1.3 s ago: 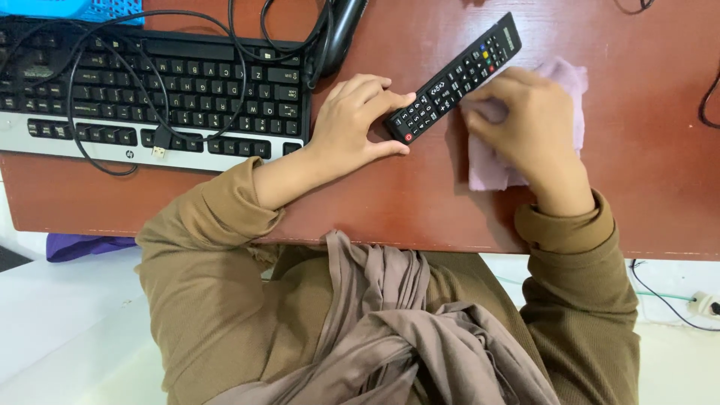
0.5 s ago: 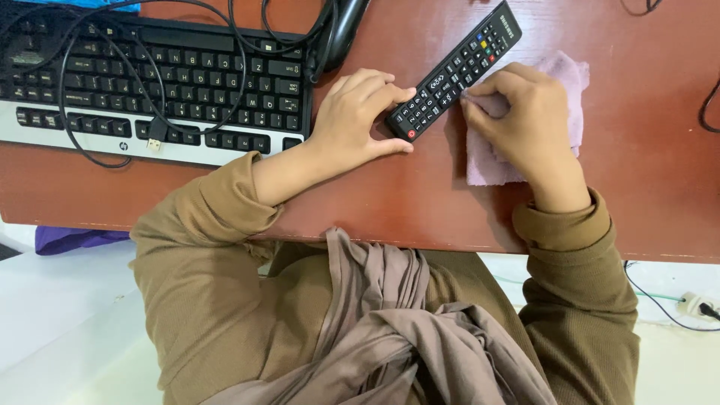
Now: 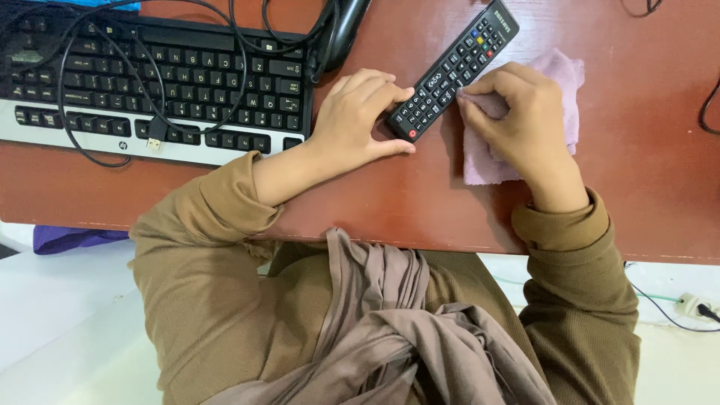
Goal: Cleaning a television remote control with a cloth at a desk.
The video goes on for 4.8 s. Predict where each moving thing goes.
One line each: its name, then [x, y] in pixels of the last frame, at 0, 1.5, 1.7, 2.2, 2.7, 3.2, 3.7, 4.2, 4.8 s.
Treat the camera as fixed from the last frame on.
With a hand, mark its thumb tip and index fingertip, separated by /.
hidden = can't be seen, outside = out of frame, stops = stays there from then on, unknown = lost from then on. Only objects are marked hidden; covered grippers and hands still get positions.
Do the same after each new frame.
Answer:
pink cleaning cloth: [523, 119] [538, 115] [543, 113] [531, 122] [520, 116] [505, 126] [502, 132] [520, 116] [508, 125]
right hand: [466, 103]/[474, 95] [472, 104]/[479, 95] [472, 100]/[484, 88] [470, 140]/[475, 101] [461, 118]/[460, 101] [442, 143]/[441, 132] [434, 158]/[432, 144] [458, 121]/[463, 113] [445, 136]/[447, 128]

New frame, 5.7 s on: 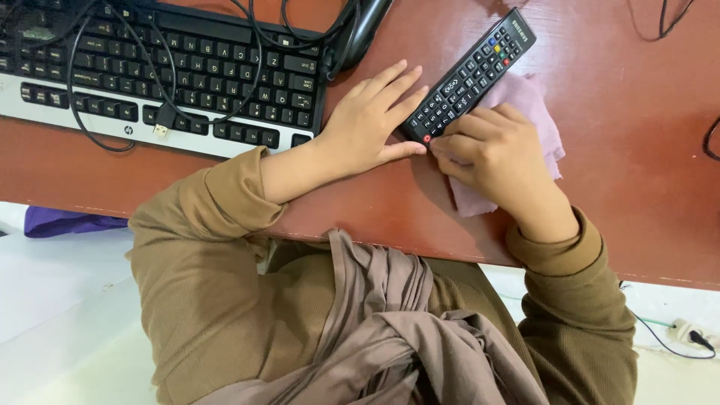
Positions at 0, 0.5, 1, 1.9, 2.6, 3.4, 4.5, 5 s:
black TV remote control: [469, 78] [472, 77] [472, 78] [489, 86] [482, 82] [490, 87] [485, 83] [490, 90]
pink cleaning cloth: [504, 142] [503, 145] [509, 142] [520, 141] [497, 135] [509, 143] [496, 141] [509, 152]
left hand: [420, 154]/[423, 89] [421, 154]/[425, 88] [422, 155]/[425, 89] [419, 156]/[427, 109] [421, 151]/[433, 95] [419, 148]/[422, 110] [422, 148]/[436, 98] [423, 149]/[440, 102]
right hand: [440, 156]/[441, 147] [438, 164]/[435, 152] [448, 156]/[451, 147] [467, 141]/[468, 127] [451, 122]/[455, 111] [458, 135]/[463, 123] [448, 122]/[453, 114] [455, 140]/[460, 128]

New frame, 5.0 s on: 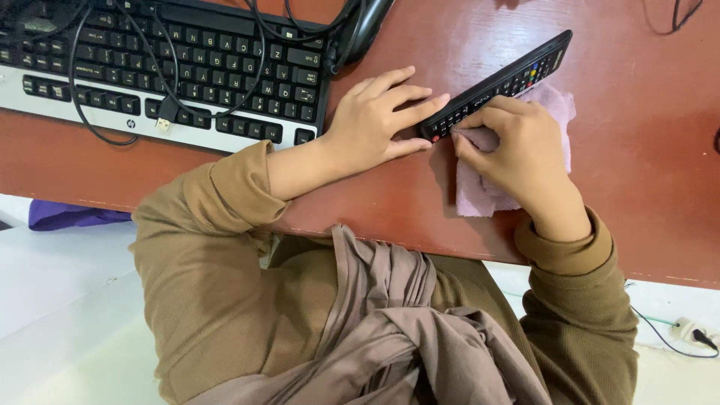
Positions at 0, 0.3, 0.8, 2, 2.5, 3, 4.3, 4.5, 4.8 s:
black TV remote control: [496, 87] [492, 82] [495, 86] [494, 86] [503, 83] [460, 75] [395, 152] [394, 151] [394, 145]
pink cleaning cloth: [514, 151] [499, 142] [509, 151] [485, 153] [493, 151] [501, 144] [486, 125] stops
left hand: [426, 147]/[446, 98] [425, 145]/[442, 97] [428, 146]/[443, 97] [419, 148]/[442, 99] [422, 132]/[445, 93] [394, 82]/[402, 39] [409, 90]/[442, 78] [413, 88]/[441, 77] [411, 79]/[438, 71]
right hand: [459, 137]/[465, 126] [461, 119]/[465, 111] [450, 149]/[456, 134] [434, 138]/[437, 125] [483, 113]/[486, 115] [507, 101]/[512, 98] [460, 111]/[468, 102] [455, 115]/[461, 104] [449, 120]/[453, 111]

